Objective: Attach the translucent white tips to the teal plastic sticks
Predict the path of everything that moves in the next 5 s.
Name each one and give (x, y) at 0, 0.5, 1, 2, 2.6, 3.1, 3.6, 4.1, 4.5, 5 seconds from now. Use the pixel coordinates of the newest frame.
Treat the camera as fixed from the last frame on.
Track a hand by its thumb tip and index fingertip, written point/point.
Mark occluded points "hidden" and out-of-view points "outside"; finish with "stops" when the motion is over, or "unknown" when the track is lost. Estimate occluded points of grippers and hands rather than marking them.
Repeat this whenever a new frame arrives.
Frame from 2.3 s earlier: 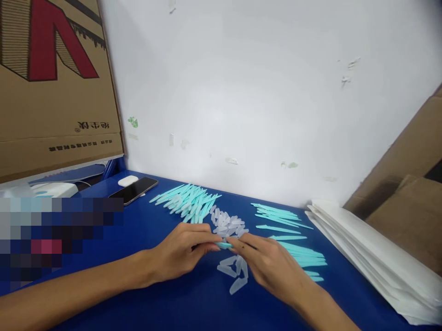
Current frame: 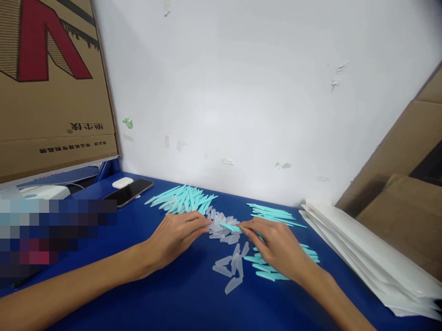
teal plastic stick: (237, 229) (235, 232) (224, 242) hidden hidden hidden hidden hidden hidden hidden
teal plastic stick: hidden hidden hidden hidden hidden (260, 220) (246, 227) (236, 241) (230, 245) (230, 241)
translucent white tip: (212, 224) (213, 226) (216, 241) hidden hidden hidden hidden hidden hidden hidden
translucent white tip: (222, 270) (222, 270) (222, 270) (222, 270) (224, 268) (219, 252) (214, 238) (218, 242) (221, 244) (214, 239)
left hand: (207, 229)/(212, 224) (207, 230)/(215, 225) (210, 243)/(222, 237) (195, 211)/(196, 210) (210, 264)/(224, 264) (212, 254)/(216, 255) (209, 243)/(214, 244) (210, 246)/(215, 247) (212, 247)/(220, 246) (213, 243)/(223, 238)
right hand: (248, 229)/(238, 228) (244, 233)/(233, 230) (231, 246)/(221, 241) (264, 227)/(261, 228) (265, 235)/(264, 238) (264, 223)/(260, 225) (254, 231)/(240, 223) (241, 242)/(229, 237) (234, 248)/(223, 239) (230, 249)/(225, 230)

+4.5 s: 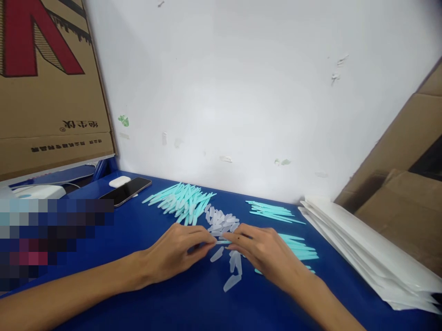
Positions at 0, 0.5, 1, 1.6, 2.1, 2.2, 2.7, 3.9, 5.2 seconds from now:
teal plastic stick: (228, 243) (228, 238) (224, 241) (216, 202) hidden hidden hidden hidden hidden
teal plastic stick: hidden hidden hidden hidden hidden hidden (264, 228) (225, 238) hidden
translucent white tip: (219, 242) (212, 237) (214, 241) (200, 207) hidden hidden hidden hidden hidden
translucent white tip: (217, 255) (217, 255) (217, 255) (217, 255) (217, 255) (217, 255) (218, 254) (217, 237) hidden
left hand: (211, 245)/(218, 244) (211, 241)/(222, 236) (209, 245)/(223, 240) (197, 210)/(201, 209) (180, 194)/(177, 200) (181, 196)/(177, 201) (215, 265)/(225, 247) (209, 240)/(222, 234) (173, 191)/(170, 196)
right hand: (233, 245)/(222, 237) (229, 247)/(223, 227) (230, 246)/(232, 250) (252, 216)/(248, 204) (265, 233)/(264, 231) (265, 233)/(264, 232) (267, 229)/(269, 232) (236, 240)/(226, 237) (269, 218)/(266, 216)

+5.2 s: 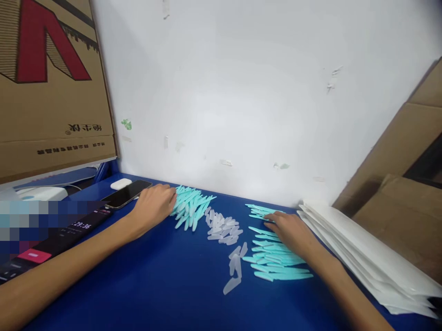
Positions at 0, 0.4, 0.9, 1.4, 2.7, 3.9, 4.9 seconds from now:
teal plastic stick: hidden hidden (261, 225) (243, 227) (220, 244) hidden hidden
translucent white tip: (232, 286) (232, 286) (232, 286) (232, 286) (232, 286) (232, 286) (217, 249)
left hand: (174, 194)/(171, 199) (187, 203)/(187, 203) (206, 247)/(216, 242) (207, 236)/(212, 236) (218, 243)/(213, 249) (176, 192)/(171, 199) (206, 252)/(218, 252)
right hand: (269, 222)/(265, 219) (269, 222)/(267, 218) (264, 223)/(265, 226) (246, 228)/(244, 228) (234, 246)/(229, 248) (272, 220)/(268, 217) (258, 221)/(247, 215)

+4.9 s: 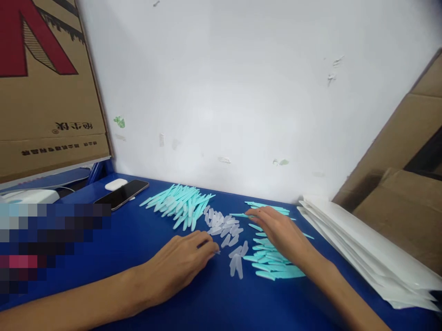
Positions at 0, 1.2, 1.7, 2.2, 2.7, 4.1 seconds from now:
teal plastic stick: (247, 216) (218, 244) (201, 190) hidden hidden hidden
teal plastic stick: hidden hidden hidden hidden (265, 218) (228, 236)
translucent white tip: (215, 250) (213, 244) (186, 194) hidden hidden hidden
translucent white tip: (233, 267) (233, 267) (233, 267) (233, 267) (232, 268) (217, 234)
left hand: (204, 254)/(216, 254) (208, 246)/(219, 240) (185, 198)/(186, 195) (162, 195)/(156, 203) (218, 286)/(242, 264) (199, 237)/(221, 232)
right hand: (257, 220)/(245, 214) (239, 247)/(219, 240) (260, 211)/(254, 205) (276, 221)/(278, 224) (273, 219)/(270, 222) (238, 241)/(226, 235)

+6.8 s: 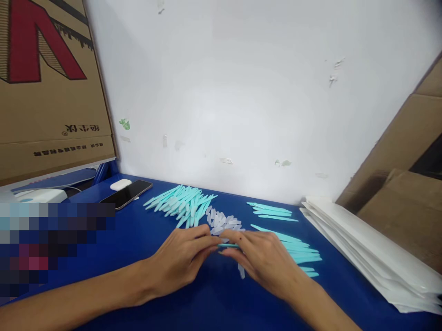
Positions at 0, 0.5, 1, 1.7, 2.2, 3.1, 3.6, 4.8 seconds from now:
teal plastic stick: (228, 246) (172, 182) hidden hidden hidden hidden hidden hidden
teal plastic stick: hidden hidden (270, 223) (240, 227) (240, 229) (225, 241) (227, 216) hidden
translucent white tip: (242, 271) (242, 271) (242, 271) (227, 273) (218, 244) (218, 240) (212, 220) hidden
left hand: (211, 243)/(224, 239) (160, 194)/(160, 196) (192, 212)/(195, 210) (216, 271)/(227, 268) (213, 251)/(217, 252) (213, 241)/(222, 240) (205, 223)/(212, 218) (203, 228)/(206, 229)
right hand: (228, 248)/(222, 233) (278, 220)/(273, 217) (274, 221)/(274, 226) (244, 229)/(237, 225) (244, 231)/(237, 227) (235, 244)/(227, 242) (250, 220)/(244, 203) (283, 220)/(270, 219)

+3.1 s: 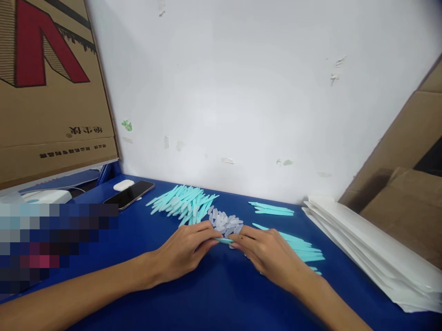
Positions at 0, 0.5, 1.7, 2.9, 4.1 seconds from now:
teal plastic stick: (227, 241) (229, 216) hidden hidden hidden
teal plastic stick: hidden hidden (268, 219) (248, 243) (238, 237)
translucent white tip: (220, 240) (214, 220) hidden hidden hidden
translucent white tip: (248, 248) (248, 248) (248, 248) (248, 248) (220, 234)
left hand: (215, 241)/(224, 239) (207, 222)/(213, 218) (205, 228)/(208, 229) (222, 280)/(233, 259) (213, 234)/(220, 235)
right hand: (237, 243)/(229, 242) (252, 219)/(246, 203) (285, 220)/(272, 218) (248, 245)/(260, 262) (244, 234)/(254, 250)

